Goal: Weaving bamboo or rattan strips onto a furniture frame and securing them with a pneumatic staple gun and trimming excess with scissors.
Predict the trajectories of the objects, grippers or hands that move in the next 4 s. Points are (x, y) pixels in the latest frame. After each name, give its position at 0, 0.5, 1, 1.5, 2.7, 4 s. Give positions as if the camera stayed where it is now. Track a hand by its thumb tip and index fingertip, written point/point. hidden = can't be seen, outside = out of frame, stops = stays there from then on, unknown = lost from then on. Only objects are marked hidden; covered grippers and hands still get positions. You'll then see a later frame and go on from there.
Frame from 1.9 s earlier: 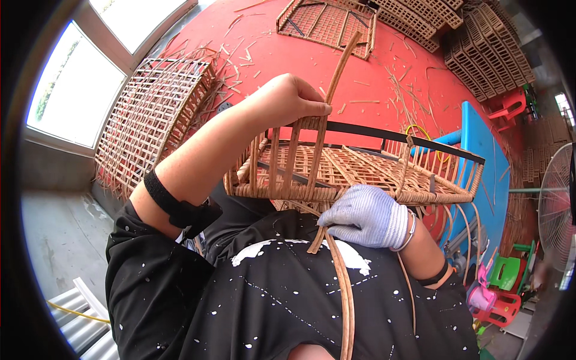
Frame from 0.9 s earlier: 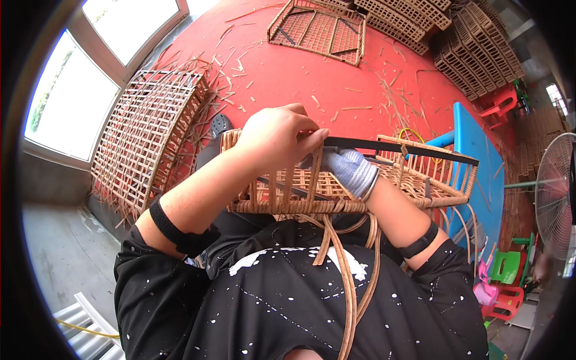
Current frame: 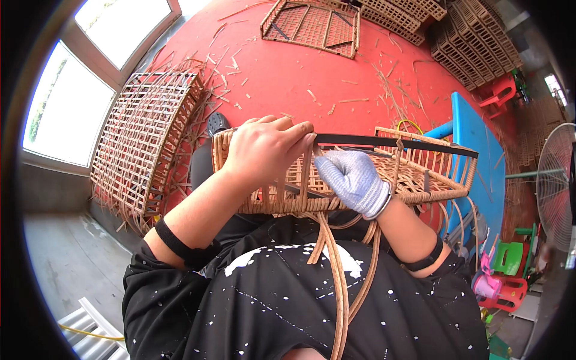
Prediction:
flat rattan strip: (316, 151) (321, 129) (313, 147) (314, 152) (322, 123) (321, 150)
left hand: (310, 140)/(306, 131) (310, 137)/(302, 133) (304, 149)/(295, 141) (309, 167)/(300, 172) (318, 158)/(317, 132) (321, 147)/(322, 132)
right hand: (314, 162)/(323, 173) (320, 110)/(333, 122) (342, 163)/(338, 184) (329, 165)/(334, 189) (332, 70)/(333, 82) (318, 149)/(314, 144)

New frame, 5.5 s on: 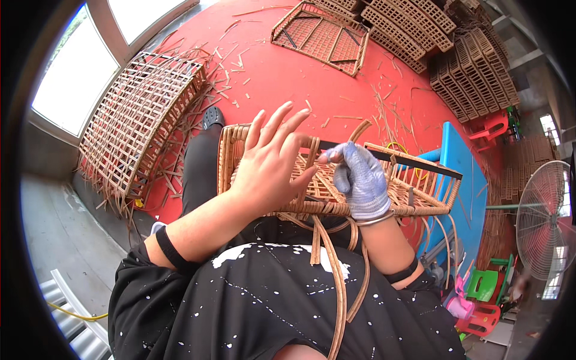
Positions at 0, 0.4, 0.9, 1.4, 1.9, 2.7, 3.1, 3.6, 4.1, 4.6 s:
woven rattan furniture frame with black rim: (335, 176) (338, 175) (337, 180) (339, 180) (340, 182) (341, 185) (337, 181) (341, 180) (342, 185) (345, 188)
flat rattan strip: (356, 133) (330, 148) (355, 122) (320, 134) (314, 147) (321, 154) (329, 152) (331, 138) (323, 148) (324, 153)
left hand: (308, 166)/(305, 138) (306, 168)/(299, 172) (310, 161)/(300, 160) (314, 161)/(315, 141) (315, 157)/(317, 142) (318, 157)/(315, 147) (322, 154)/(317, 148) (320, 157)/(324, 143) (322, 161)/(321, 146) (321, 162)/(321, 152)
right hand: (346, 143)/(331, 155) (334, 160)/(323, 178) (353, 134)/(344, 154) (311, 99)/(321, 107) (314, 121)/(319, 120) (323, 160)/(319, 176) (332, 154)/(338, 169) (323, 131)/(333, 139) (314, 134)/(325, 136) (326, 176)/(325, 167)

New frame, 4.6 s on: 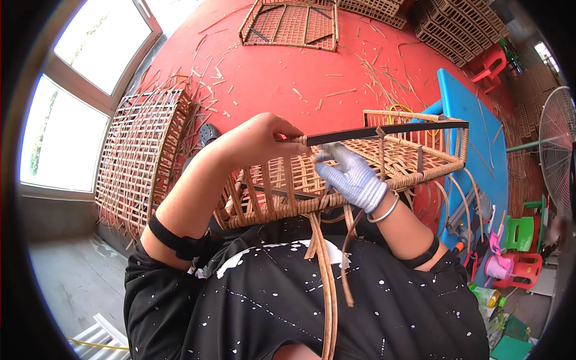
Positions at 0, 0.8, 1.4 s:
flat rattan strip: (302, 141) (305, 141) (287, 168)
left hand: (300, 152)/(300, 141) (301, 150)/(296, 136) (307, 132)/(290, 138)
right hand: (312, 164)/(312, 154) (310, 140)/(303, 155) (386, 188)/(373, 202)

